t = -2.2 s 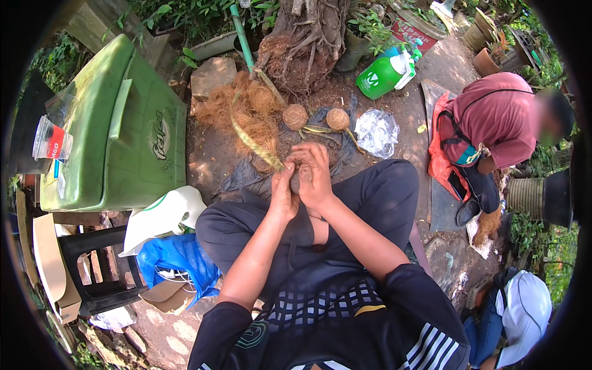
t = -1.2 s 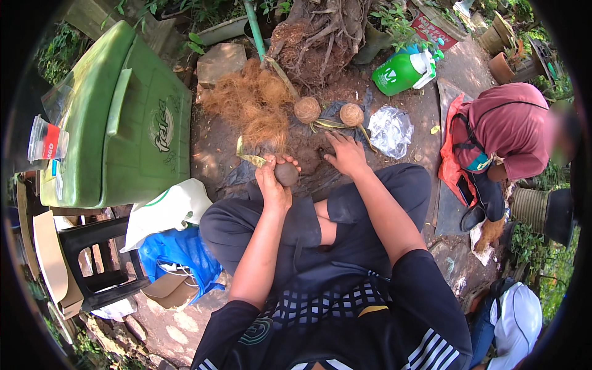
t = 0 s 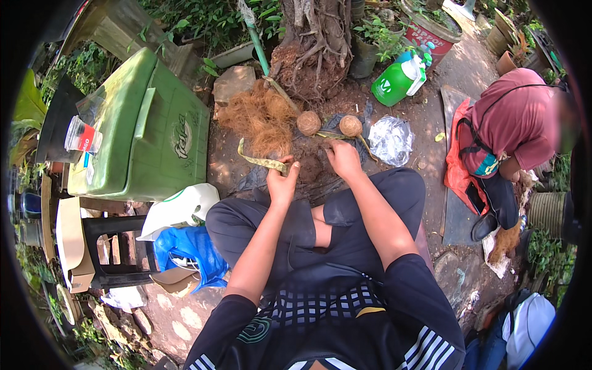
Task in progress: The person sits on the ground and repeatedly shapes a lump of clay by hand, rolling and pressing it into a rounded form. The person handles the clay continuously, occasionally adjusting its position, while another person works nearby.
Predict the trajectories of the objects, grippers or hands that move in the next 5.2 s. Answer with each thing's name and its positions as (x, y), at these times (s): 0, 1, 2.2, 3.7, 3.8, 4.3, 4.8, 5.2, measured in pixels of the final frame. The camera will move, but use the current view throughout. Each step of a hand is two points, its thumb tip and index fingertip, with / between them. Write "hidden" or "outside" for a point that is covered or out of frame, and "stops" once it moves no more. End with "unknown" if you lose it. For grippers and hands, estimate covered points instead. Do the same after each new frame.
clay ball with a long variegated leaf: (286, 168) (282, 173) (284, 171) (290, 157) (284, 158) (273, 169) (285, 169) (282, 167)
left hand: (296, 163)/(290, 158) (295, 167)/(281, 174) (295, 166)/(286, 150) (305, 153)/(293, 156) (299, 154)/(288, 156) (288, 165)/(281, 165) (296, 167)/(292, 170) (291, 161)/(288, 162)
right hand: (329, 153)/(328, 143) (364, 133)/(364, 126) (341, 138)/(339, 131) (344, 129)/(344, 127) (345, 129)/(347, 125) (333, 155)/(333, 151) (314, 165)/(313, 161) (303, 159)/(307, 157)

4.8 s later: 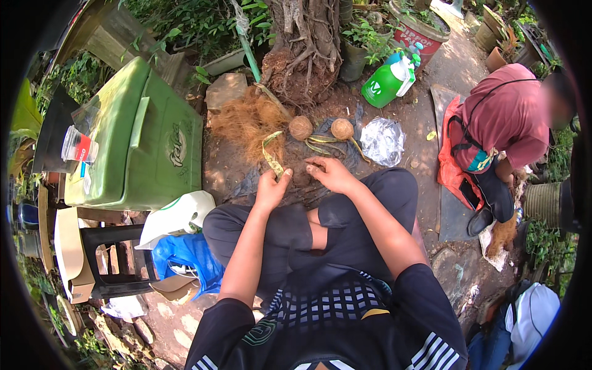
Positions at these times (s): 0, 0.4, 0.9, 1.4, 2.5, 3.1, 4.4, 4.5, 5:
clay ball with a long variegated leaf: (279, 174) (276, 172) (272, 172) (267, 181) (282, 148) (287, 151) (299, 166) (302, 167) (302, 170)
left hand: (289, 171)/(286, 174) (284, 166)/(282, 167) (278, 165)/(276, 165) (277, 171)/(277, 175) (247, 118)/(274, 118) (257, 123)/(278, 118) (286, 142)/(293, 132) (297, 152)/(293, 140) (311, 177)/(296, 149)
right hand: (307, 169)/(307, 165) (296, 163)/(300, 161) (288, 163)/(296, 156) (318, 154)/(322, 146) (341, 147)/(336, 140) (329, 159)/(332, 133) (311, 158)/(292, 153) (309, 159)/(296, 154) (314, 164)/(295, 159)

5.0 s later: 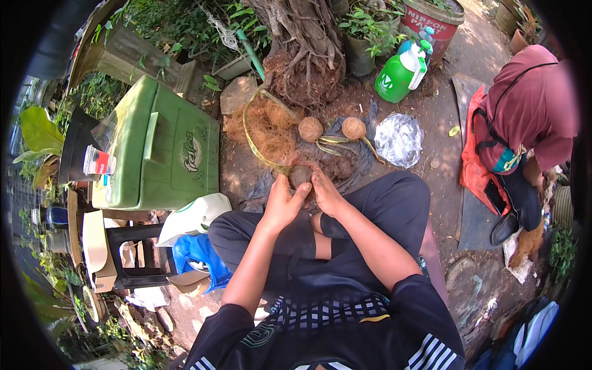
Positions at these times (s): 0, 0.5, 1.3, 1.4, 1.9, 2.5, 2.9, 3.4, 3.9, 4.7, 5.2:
clay ball with a long variegated leaf: (301, 177) (308, 181) (309, 187) (309, 183) (304, 178) (307, 179) (320, 179) (317, 181) (307, 181) (311, 179) (298, 174)
left hand: (308, 184)/(294, 156) (309, 194)/(300, 162) (308, 188)/(308, 166) (306, 186)/(307, 164) (287, 173)/(298, 159) (301, 182)/(297, 165) (322, 192)/(312, 168) (317, 182)/(315, 155) (293, 186)/(300, 164) (299, 185)/(308, 164) (275, 168)/(293, 158)
right hand: (311, 171)/(297, 165) (304, 181)/(298, 170) (314, 174)/(303, 173) (312, 170)/(301, 172) (297, 188)/(304, 160) (321, 167)/(300, 164) (331, 163)/(312, 163) (327, 165)/(316, 161) (316, 169)/(309, 164) (317, 170)/(312, 160) (325, 162)/(303, 156)

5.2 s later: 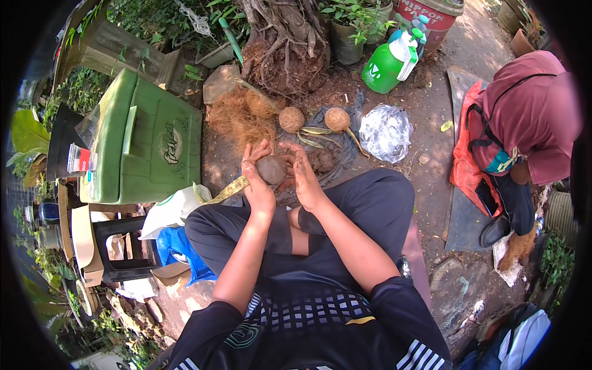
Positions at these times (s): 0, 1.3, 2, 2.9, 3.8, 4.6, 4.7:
clay ball with a long variegated leaf: (271, 169) (280, 175) (284, 182) (267, 175) (278, 169) (272, 175) (273, 175)
left hand: (246, 164)/(268, 152) (275, 177)/(277, 161) (294, 194)/(279, 167) (240, 169)/(264, 159) (252, 171)/(267, 159) (270, 180)/(264, 160) (271, 180)/(265, 161)
right hand: (298, 158)/(279, 149) (286, 171)/(279, 157) (294, 171)/(276, 159) (276, 183)/(281, 146) (272, 180)/(279, 148) (292, 176)/(270, 154) (292, 174)/(271, 151)

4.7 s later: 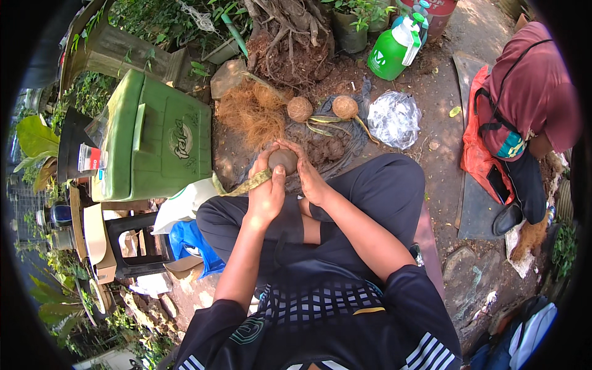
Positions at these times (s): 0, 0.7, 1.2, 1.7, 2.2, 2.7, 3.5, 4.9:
clay ball with a long variegated leaf: (282, 162) (288, 162) (303, 161) (299, 164) (286, 169) (314, 173) (244, 160) (220, 157)
left hand: (280, 167)/(274, 149) (288, 175)/(273, 138) (305, 180)/(292, 145) (299, 184)/(290, 148) (286, 180)/(284, 158) (306, 165)/(317, 165) (227, 145)/(236, 148) (203, 150)/(213, 146)
right hand: (301, 160)/(280, 140) (301, 148)/(285, 139) (314, 138)/(296, 141) (325, 131)/(280, 138) (320, 139)/(278, 133) (344, 132)/(303, 122) (341, 131)/(311, 129) (342, 159)/(332, 128)

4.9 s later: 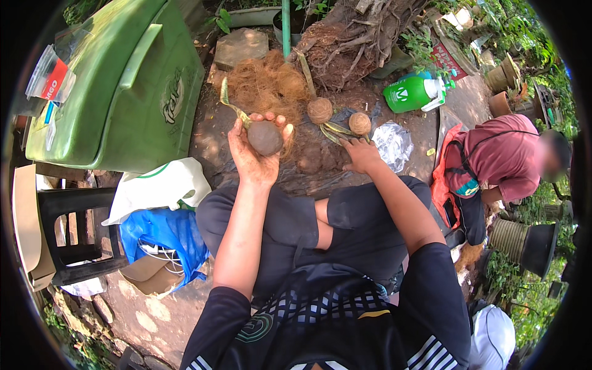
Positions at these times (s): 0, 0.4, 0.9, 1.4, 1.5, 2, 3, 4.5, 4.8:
clay ball with a long variegated leaf: (265, 138) (274, 133) (275, 140) (271, 148) (272, 151) (289, 147) (299, 153) (322, 164) (324, 166)
left hand: (239, 121)/(257, 120) (255, 125)/(269, 113) (258, 123)/(277, 121) (243, 125)/(271, 131) (242, 127)/(271, 134) (266, 128)/(286, 131) (278, 130)/(294, 136) (318, 165)/(313, 132) (318, 164)/(316, 138)
right hand: (344, 170)/(341, 138) (335, 162)/(339, 147) (352, 137)/(355, 141) (343, 142)/(345, 139) (344, 143)/(345, 138) (346, 142)/(346, 138) (331, 146)/(329, 140) (320, 163)/(318, 144) (326, 165)/(319, 151)

